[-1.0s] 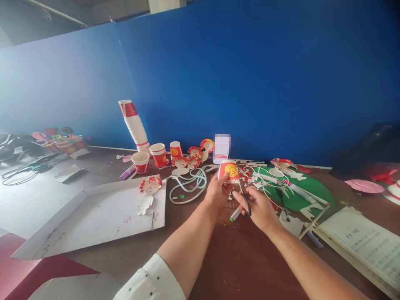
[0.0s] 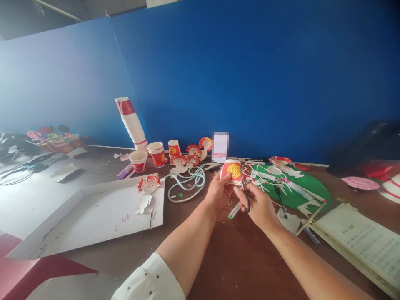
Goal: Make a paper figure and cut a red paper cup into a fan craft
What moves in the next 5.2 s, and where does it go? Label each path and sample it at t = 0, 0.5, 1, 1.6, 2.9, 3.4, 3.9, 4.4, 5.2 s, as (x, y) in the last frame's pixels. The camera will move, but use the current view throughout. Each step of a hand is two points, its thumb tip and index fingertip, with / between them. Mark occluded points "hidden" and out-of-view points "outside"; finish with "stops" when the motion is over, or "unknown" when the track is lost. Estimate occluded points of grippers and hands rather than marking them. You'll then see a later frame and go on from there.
red paper cup with gold emblem: (232, 172) (232, 172) (233, 172) (235, 169) (239, 167) (239, 167) (237, 167) (234, 167) (228, 167)
left hand: (233, 172)/(233, 170) (232, 172)/(233, 169) (232, 171)/(233, 170) (227, 169)/(226, 170) (237, 174)/(233, 178) (239, 175)/(234, 180) (240, 174)/(236, 179) unknown

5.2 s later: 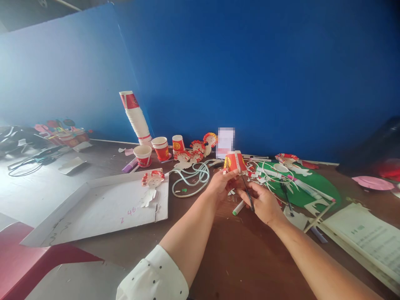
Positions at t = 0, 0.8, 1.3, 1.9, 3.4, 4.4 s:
red paper cup with gold emblem: (234, 163) (235, 164) (235, 165) (236, 166) (241, 170) (242, 170)
left hand: (240, 169)/(237, 169) (242, 172)/(238, 171) (241, 172)/(238, 171) (242, 174)/(240, 172) (248, 180)/(247, 177) (248, 181)/(247, 179)

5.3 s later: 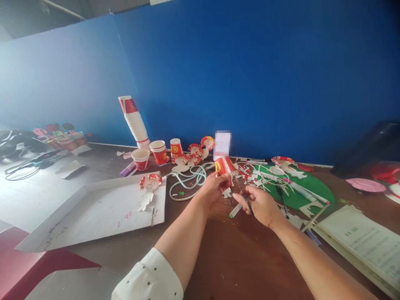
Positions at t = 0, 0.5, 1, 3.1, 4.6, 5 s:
red paper cup with gold emblem: (225, 167) (217, 159) (242, 172) (230, 172) (249, 181) (247, 180)
black-handled scissors: (244, 197) (251, 201) (261, 188) (279, 193) hidden hidden
left hand: (232, 174)/(229, 172) (220, 167)/(218, 168) (240, 181)/(241, 181) (222, 175)/(222, 177) (233, 170)/(250, 186) (232, 169)/(242, 176)
right hand: (235, 195)/(241, 198) (240, 194)/(243, 197) (259, 184)/(260, 176) (284, 198)/(286, 196) (265, 183)/(257, 172) (261, 187)/(256, 174)

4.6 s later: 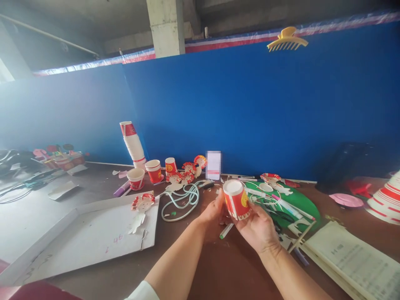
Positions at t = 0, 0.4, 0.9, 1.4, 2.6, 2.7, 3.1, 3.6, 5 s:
red paper cup with gold emblem: (236, 199) (234, 198) (234, 200) (213, 211) (226, 199) (228, 197) (224, 198) (220, 198) (228, 212)
left hand: (221, 189)/(238, 204) (220, 187)/(230, 194) (224, 191)/(224, 195) (201, 203)/(200, 204) (208, 202)/(208, 212) (220, 213)/(222, 228) (222, 210)/(225, 208) (214, 205)/(216, 215) (225, 214)/(228, 210)
right hand: (249, 201)/(242, 191) (246, 205)/(242, 192) (245, 199)/(240, 192) (229, 213)/(224, 212) (236, 206)/(236, 195) (237, 206)/(238, 194) (231, 209)/(231, 200) unknown

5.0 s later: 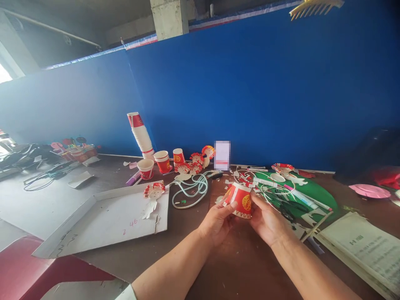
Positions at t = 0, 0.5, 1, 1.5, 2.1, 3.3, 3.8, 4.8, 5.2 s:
red paper cup with gold emblem: (239, 200) (240, 202) (239, 205) (239, 210) (241, 214) (249, 234) (250, 240) (250, 243) (246, 245)
left hand: (237, 202)/(239, 198) (237, 202)/(238, 196) (230, 196)/(234, 194) (231, 197)/(237, 197) (232, 205)/(234, 203) (235, 226)/(229, 218) (236, 230)/(245, 220) (250, 239)/(258, 235) (248, 245)/(251, 246)
right hand: (249, 192)/(246, 186) (252, 189)/(244, 189) (248, 191)/(241, 186) (248, 193)/(240, 191) (249, 200)/(241, 196) (258, 226)/(246, 224) (253, 233)/(244, 238) unknown

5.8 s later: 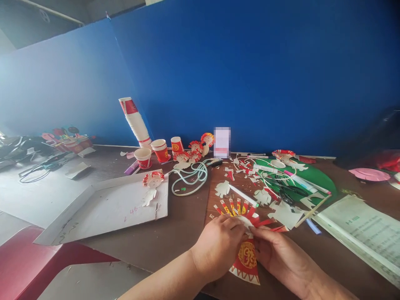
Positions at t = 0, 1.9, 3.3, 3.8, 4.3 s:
red paper cup with gold emblem: (245, 238) (242, 240) (242, 240) (242, 245) (243, 246)
left hand: (246, 235)/(248, 235) (242, 241)/(238, 237) (242, 245)/(239, 240) (245, 246)/(240, 240) (248, 249)/(241, 247)
right hand: (249, 227)/(249, 226) (262, 247)/(262, 243) (262, 242)/(262, 238) (281, 256)/(276, 231) unknown

